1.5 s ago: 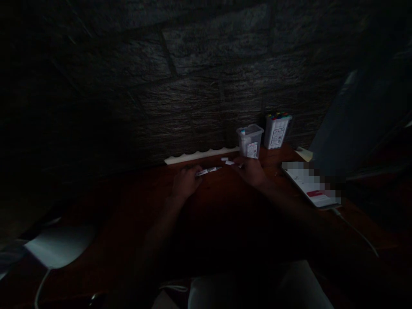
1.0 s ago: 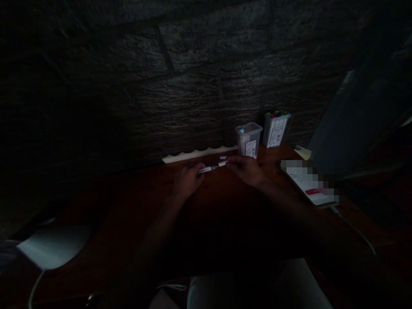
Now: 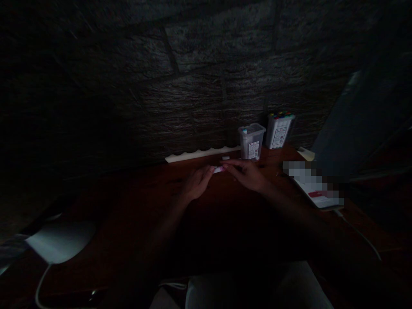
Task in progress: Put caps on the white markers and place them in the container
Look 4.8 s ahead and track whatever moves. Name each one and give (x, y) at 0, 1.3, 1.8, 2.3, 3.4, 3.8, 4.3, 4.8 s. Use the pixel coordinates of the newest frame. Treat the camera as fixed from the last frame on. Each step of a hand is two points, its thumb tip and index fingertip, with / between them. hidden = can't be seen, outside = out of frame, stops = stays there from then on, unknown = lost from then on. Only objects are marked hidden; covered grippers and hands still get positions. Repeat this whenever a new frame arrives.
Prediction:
white marker with pink tip: (213, 172) (184, 171) (212, 170) (206, 173) (210, 166) (231, 155) (246, 154) (244, 161)
white marker cap: (220, 169) (166, 164) (220, 166) (229, 156) (223, 188) (219, 179) (212, 167) (208, 163)
left hand: (212, 168)/(215, 178) (151, 155)/(174, 174) (216, 169)/(215, 176) (208, 160)/(216, 167) (211, 162)/(214, 166) (230, 198)/(231, 189) (213, 165)/(216, 161) (205, 158)/(207, 160)
right hand: (225, 168)/(219, 166) (230, 164)/(228, 170) (225, 166)/(222, 163) (233, 156)/(233, 155) (221, 174)/(224, 175) (232, 159)/(230, 155) (238, 150)/(240, 157) (229, 161)/(228, 158)

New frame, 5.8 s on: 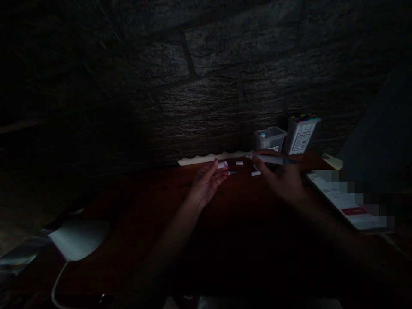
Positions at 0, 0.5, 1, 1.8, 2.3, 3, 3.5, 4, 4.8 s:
white marker with pink tip: (270, 160) (257, 174) (265, 159) (262, 161) (248, 166) (250, 177) (256, 180) (254, 178) (250, 175)
white marker cap: (222, 165) (225, 168) (220, 163) (236, 174) (243, 179) (249, 192) (258, 196) (253, 192) (247, 186)
left hand: (219, 159)/(219, 163) (223, 163)/(223, 165) (217, 159)/(220, 162) (237, 179)/(235, 172) (247, 188)/(244, 183) (240, 188)/(238, 184) (232, 178)/(231, 178) (233, 179)/(231, 179) (250, 195)/(251, 192)
right hand: (256, 160)/(254, 155) (241, 177)/(236, 168) (255, 161)/(253, 159) (250, 161)/(251, 167) (246, 169)/(244, 171) (245, 179)/(240, 178) (242, 171)/(250, 183) unknown

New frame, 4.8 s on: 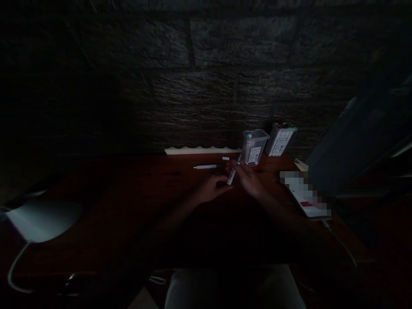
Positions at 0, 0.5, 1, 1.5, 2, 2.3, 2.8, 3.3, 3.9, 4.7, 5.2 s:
white marker with pink tip: (234, 170) (238, 158) (236, 166) (233, 171) (242, 173) (246, 174) (240, 169) (225, 168) (211, 166) (209, 161) (206, 159)
white marker cap: (230, 179) (227, 181) (226, 182) (228, 180) (240, 187) (241, 188) (232, 171) (217, 176) (208, 165) (194, 149) (192, 148)
white marker cap: (238, 170) (238, 170) (238, 170) (238, 170) (238, 170) (238, 170) hidden hidden (234, 166) (228, 180) (228, 173)
left hand: (232, 188)/(233, 185) (231, 187)/(228, 183) (230, 187)/(227, 182) (233, 189)/(228, 184) (221, 176)/(220, 176) (222, 175)/(221, 178) (231, 188)/(232, 184) (224, 178)/(224, 177) (212, 160)/(219, 159) (207, 154)/(210, 162) (206, 154)/(209, 161)
right hand: (235, 162)/(230, 165) (242, 158)/(235, 158) (226, 174)/(227, 180) (229, 169)/(233, 176) (235, 165)/(233, 167) (234, 160)/(245, 173) (242, 158)/(239, 168) (225, 173)/(227, 168) (235, 170)/(233, 170) (228, 182)/(223, 177) (226, 176)/(225, 173)

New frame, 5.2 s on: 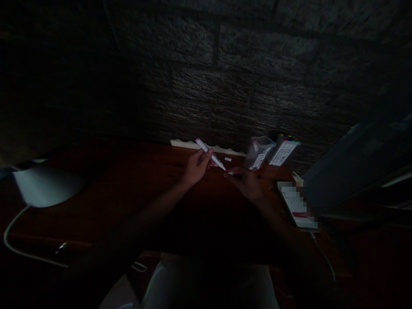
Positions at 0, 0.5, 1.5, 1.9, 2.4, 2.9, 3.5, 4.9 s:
white marker with pink tip: (212, 156) (214, 158) (216, 162) (219, 162) (217, 164) (219, 165) (237, 172) (251, 177)
white marker cap: (201, 143) (202, 144) (207, 150) (206, 151) (202, 156) (212, 154) (239, 158) (259, 166)
white marker cap: (230, 173) (231, 176) (226, 177) (232, 172) (233, 173) (229, 175) (238, 187) (244, 189)
left hand: (213, 151)/(214, 159) (213, 151)/(214, 159) (218, 157)/(217, 164) (219, 158)/(219, 165) (218, 159)/(215, 170) (219, 158)/(217, 160) (222, 162)/(224, 163) (216, 170)/(211, 175)
right hand: (227, 176)/(227, 173) (230, 181)/(226, 176) (223, 182)/(224, 179) (228, 174)/(230, 172) (229, 173)/(229, 171) (222, 177)/(221, 175) (235, 165)/(231, 170) (247, 161)/(249, 173)

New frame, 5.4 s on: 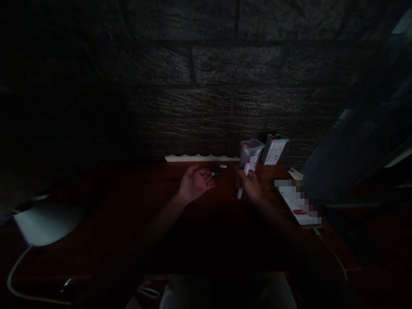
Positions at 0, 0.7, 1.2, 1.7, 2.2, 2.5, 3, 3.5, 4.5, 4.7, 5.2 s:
white marker with pink tip: (243, 180) (232, 172) (255, 146) (267, 148) (254, 148) (253, 149) stops
white marker with dark tip: (210, 174) (210, 174) (210, 174) (210, 174) (201, 173) (202, 175) (209, 180) (214, 167) (221, 170) stops
white marker cap: (247, 167) (246, 163) (275, 151) (284, 151) (264, 135) (259, 139) (252, 144) stops
white marker cap: (239, 193) (219, 181) (236, 144) (249, 145) hidden hidden hidden hidden hidden hidden hidden
white marker cap: (240, 178) (240, 178) (240, 178) (240, 178) (240, 178) (240, 178) (238, 176) (236, 173) (224, 169) (223, 173) (222, 173)
left hand: (202, 165)/(208, 175) (221, 186)/(222, 187) (213, 176)/(213, 171) (212, 177)/(214, 173) (207, 176)/(207, 168) (204, 178)/(206, 172) (206, 184)/(213, 178) (214, 176)/(215, 168) (218, 178)/(221, 172) stops
right hand: (236, 167)/(241, 180) (237, 165)/(236, 168) (269, 153)/(270, 150) (279, 152)/(284, 144) (263, 137)/(266, 132) (251, 143)/(250, 142) (241, 184)/(235, 181) (236, 177)/(234, 173) (230, 174)/(226, 171) (228, 177)/(225, 173) (231, 172)/(227, 173)

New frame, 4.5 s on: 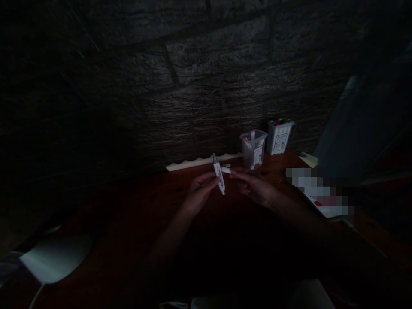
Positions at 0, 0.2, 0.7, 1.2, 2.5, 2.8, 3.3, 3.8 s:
white marker with dark tip: (219, 174) (218, 175) (218, 174) (229, 180) (248, 171) (242, 177) (248, 172) (239, 178)
white marker cap: (226, 170) (226, 174) (224, 174) hidden (223, 179) stops
left hand: (221, 181)/(223, 173) (221, 181)/(224, 173) (221, 181)/(223, 174) (229, 187)/(229, 180) (227, 184)/(227, 177) stops
right hand: (233, 174)/(229, 171) (231, 178)/(229, 174) (234, 172)/(231, 173) (233, 178)/(231, 174) (236, 176)/(233, 172) (234, 179)/(230, 174) (239, 172)/(237, 168) (234, 180)/(229, 175)

